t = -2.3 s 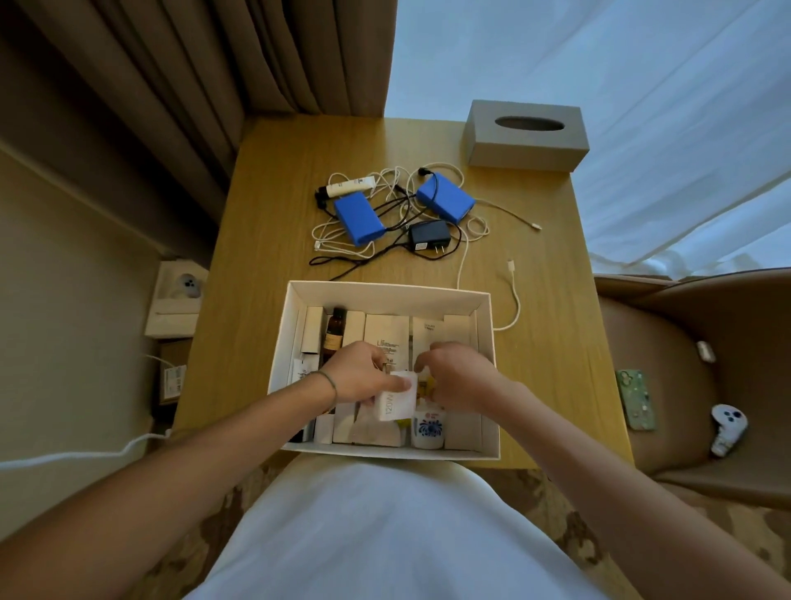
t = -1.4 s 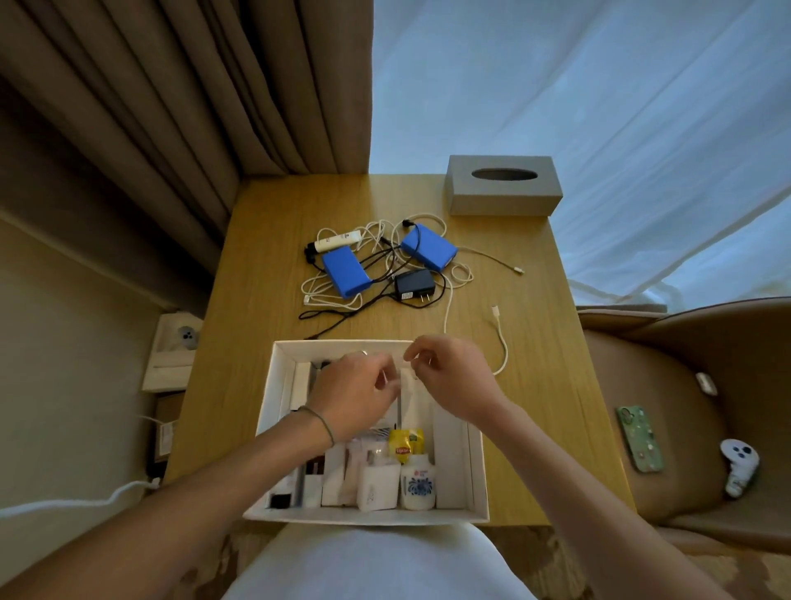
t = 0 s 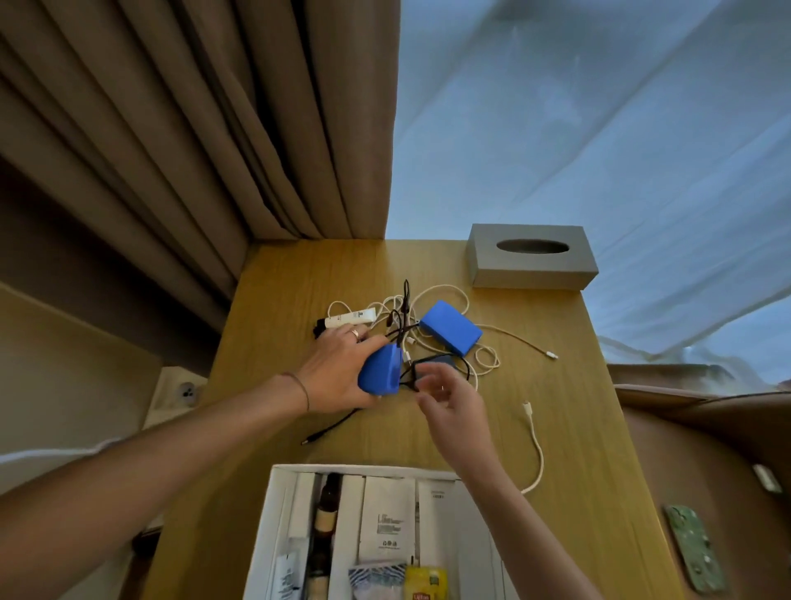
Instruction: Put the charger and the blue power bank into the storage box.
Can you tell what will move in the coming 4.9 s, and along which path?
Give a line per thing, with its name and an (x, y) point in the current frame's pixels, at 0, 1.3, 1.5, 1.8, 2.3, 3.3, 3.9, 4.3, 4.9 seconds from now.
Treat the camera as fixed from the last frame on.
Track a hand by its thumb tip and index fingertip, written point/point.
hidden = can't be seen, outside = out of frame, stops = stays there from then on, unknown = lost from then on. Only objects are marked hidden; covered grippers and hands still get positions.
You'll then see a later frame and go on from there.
blue power bank with white label: (381, 370) (380, 409) (383, 477) (404, 506) (418, 498) (408, 508) (417, 507) stops
left hand: (382, 402)/(389, 346) (368, 512)/(359, 551) (351, 569)/outside (356, 590)/(372, 596) (371, 558)/(389, 553) (383, 543)/(388, 539) (427, 374)/(439, 362) (425, 337)/(457, 303) (444, 344)/(463, 309)
right hand: (419, 395)/(414, 368) (399, 426)/(395, 407) (403, 485)/(399, 484) (422, 510)/(426, 512) (434, 536)/(435, 506) (424, 514)/(415, 510) (482, 374)/(480, 352) (497, 382)/(500, 355) (494, 350)/(503, 327)

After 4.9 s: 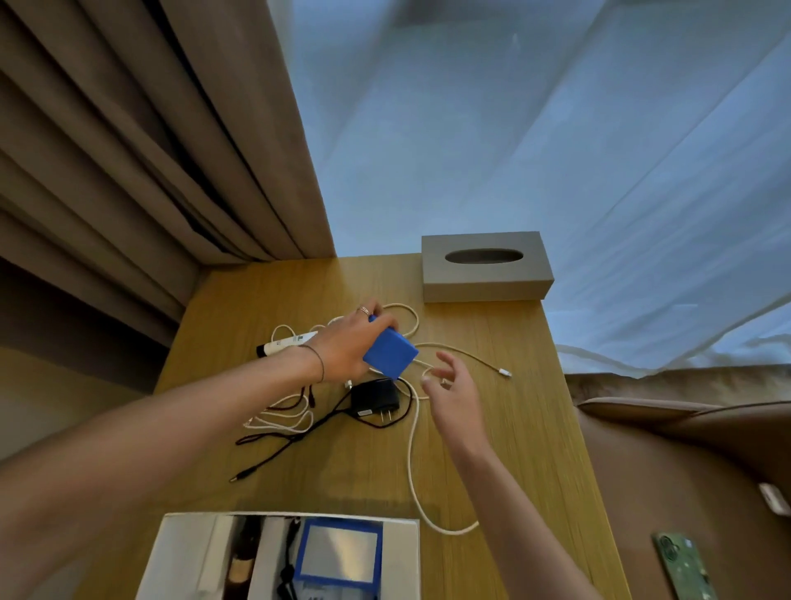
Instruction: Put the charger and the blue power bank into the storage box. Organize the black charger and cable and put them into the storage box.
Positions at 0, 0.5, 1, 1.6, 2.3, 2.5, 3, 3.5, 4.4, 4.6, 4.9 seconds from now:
plain blue power bank: (389, 350) (316, 393) (187, 526) outside (236, 576) (239, 580) (247, 564) (239, 579) stops
black charger with cable: (374, 396) (374, 396) (374, 396) (374, 396) (374, 396) (374, 396) (374, 396) (374, 396) (384, 395) (371, 400) (313, 377)
left hand: (376, 368)/(394, 330) (313, 430)/(313, 354) (158, 568)/(179, 504) outside/(203, 575) outside/(202, 523) outside/(220, 524) outside/(245, 539) (257, 527)/(275, 505) (378, 413)/(384, 378) (380, 427)/(374, 383) (327, 396)/(308, 352)
right hand: (422, 373)/(435, 348) (340, 398)/(337, 384) outside/(193, 591) outside outside outside outside (331, 488)/(308, 482) (434, 438)/(418, 434) (425, 432)/(409, 427) (355, 417)/(337, 398)

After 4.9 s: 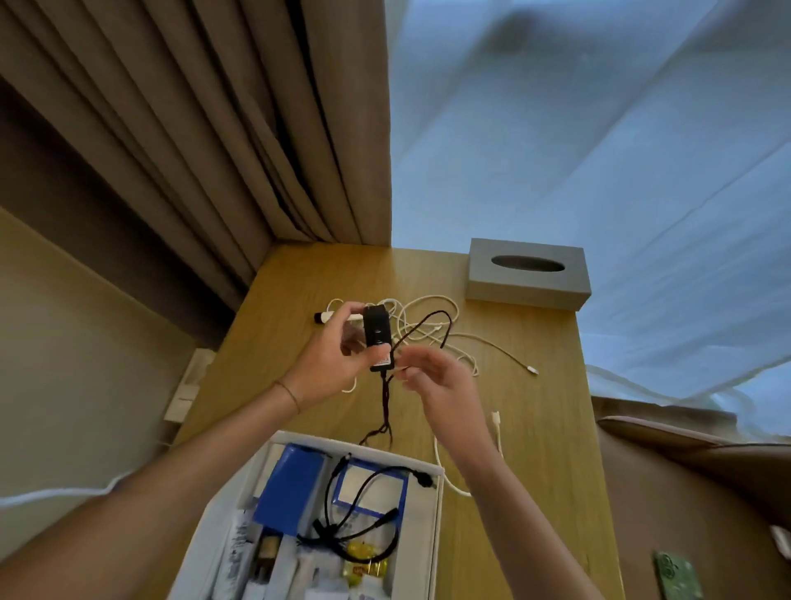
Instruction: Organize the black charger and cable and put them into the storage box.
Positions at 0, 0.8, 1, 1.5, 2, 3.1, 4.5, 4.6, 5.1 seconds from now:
black charger with cable: (378, 334) (183, 271) (215, 290) (258, 420) (206, 292) (258, 454) (273, 482) (286, 515) (296, 526)
left hand: (388, 350)/(376, 314) (185, 266)/(226, 290) (242, 298)/(241, 299) (276, 434)/(290, 389) (219, 317)/(205, 291) (251, 466)/(272, 418) (271, 497)/(271, 475) (276, 526)/(291, 496) (272, 553)/(303, 492)
right hand: (408, 370)/(397, 352) (324, 389)/(308, 409) (336, 374)/(316, 392) (413, 240)/(367, 271) (301, 399)/(304, 433) (260, 380)/(259, 408) (297, 481)/(289, 492) (301, 480)/(295, 492) (315, 481)/(306, 487)

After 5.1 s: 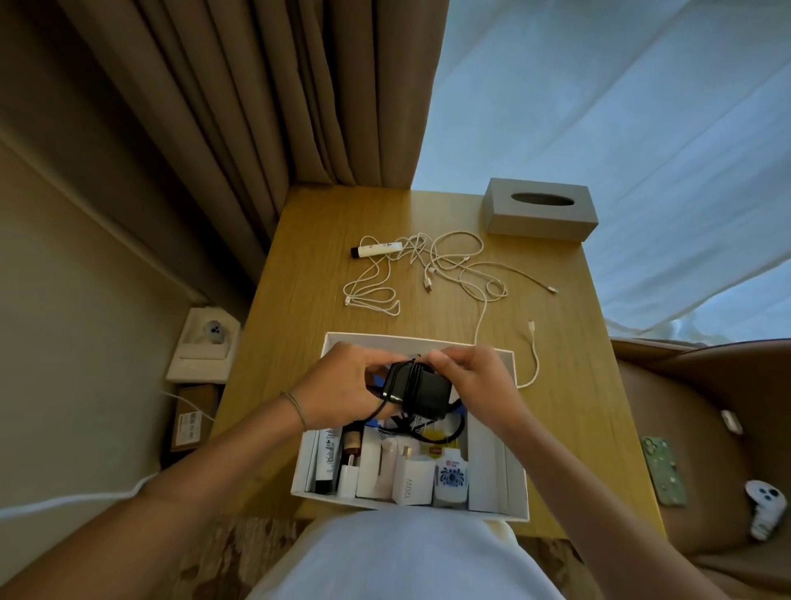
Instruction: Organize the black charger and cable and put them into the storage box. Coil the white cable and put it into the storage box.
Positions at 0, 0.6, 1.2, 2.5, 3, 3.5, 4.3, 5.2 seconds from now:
black charger with cable: (418, 388) (432, 401) (432, 422) (436, 432) stops
white tube with black cap: (377, 249) (377, 249) (377, 249) (377, 249) (388, 242) (363, 248) (385, 379) (416, 397)
long white cable: (372, 291) (372, 291) (372, 291) (372, 291) (372, 291) (372, 291) (362, 199) (440, 182)
left hand: (404, 408)/(418, 364) (404, 407)/(423, 370) (409, 426)/(417, 404) (375, 253)/(382, 254) (383, 250)/(383, 245) (375, 254)/(368, 256) (382, 386)/(378, 372) (348, 272)/(370, 284)
right hand: (429, 353)/(416, 363) (448, 408)/(438, 379) (454, 421)/(449, 407) (438, 280)/(423, 281) (421, 290)/(407, 291) (392, 288)/(383, 294) (382, 291)/(375, 294) (386, 305)/(381, 311)

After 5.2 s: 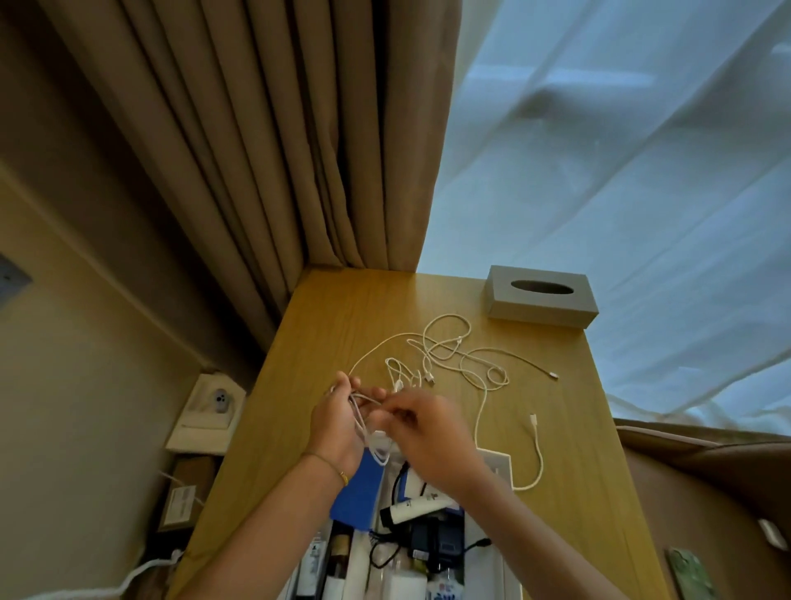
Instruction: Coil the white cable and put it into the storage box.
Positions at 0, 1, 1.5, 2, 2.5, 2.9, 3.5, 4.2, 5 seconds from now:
long white cable: (368, 418) (265, 365) (319, 376) (280, 377) (358, 424) (306, 381) (350, 390) (353, 414) (315, 414)
left hand: (343, 371)/(362, 385) (285, 347)/(290, 367) (329, 360)/(357, 377) (283, 342)/(304, 368) (389, 425)/(378, 459) (291, 338)/(333, 361) (373, 382)/(371, 431) (339, 374)/(370, 435) (334, 382)/(340, 428)
right hand: (375, 411)/(371, 415) (352, 439)/(364, 466) (360, 366)/(365, 404) (326, 413)/(332, 457) (359, 376)/(372, 400) (349, 452)/(361, 477) (384, 364)/(391, 390) (378, 386)/(375, 410) (387, 447)/(375, 442)

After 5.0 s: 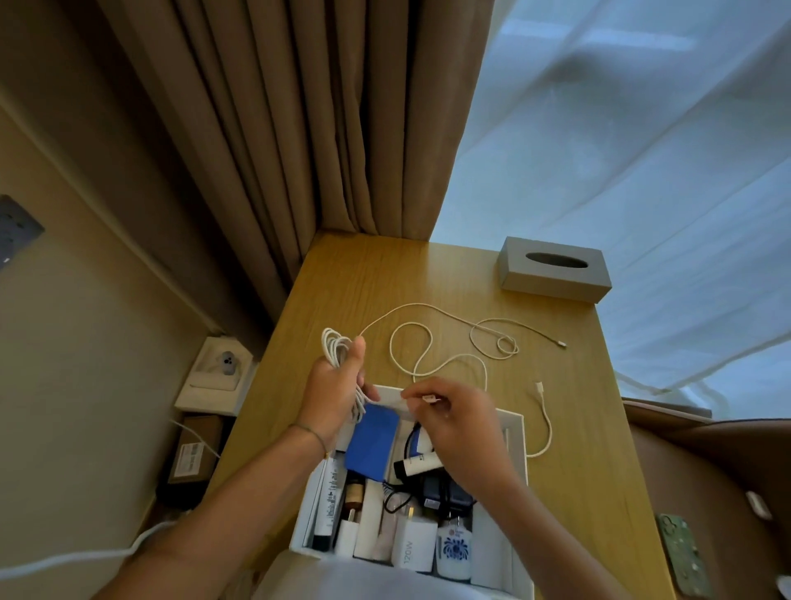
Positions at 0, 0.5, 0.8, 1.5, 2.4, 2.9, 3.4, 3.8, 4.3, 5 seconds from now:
long white cable: (344, 362) (417, 434) (391, 454) (381, 493) (384, 477) stops
thick white USB cable: (426, 370) (426, 370) (426, 370) (426, 370) (426, 370) (428, 366) (456, 347) (447, 285) (414, 262) (445, 295)
left hand: (359, 335)/(364, 379) (441, 444)/(425, 464) (398, 452)/(375, 459) (390, 520)/(367, 475) (423, 372)/(413, 366) (425, 377)/(415, 374) (467, 335)/(476, 322) (449, 311)/(465, 273) (431, 239)/(465, 257) (489, 336)/(445, 310)
right hand: (411, 398)/(400, 392) (432, 436)/(434, 425) (460, 468)/(453, 457) (461, 475)/(444, 464) (473, 357)/(460, 352) (481, 365)/(468, 358) (466, 325)/(459, 305) (479, 289)/(465, 307) (448, 298)/(432, 304) (487, 296)/(477, 307)

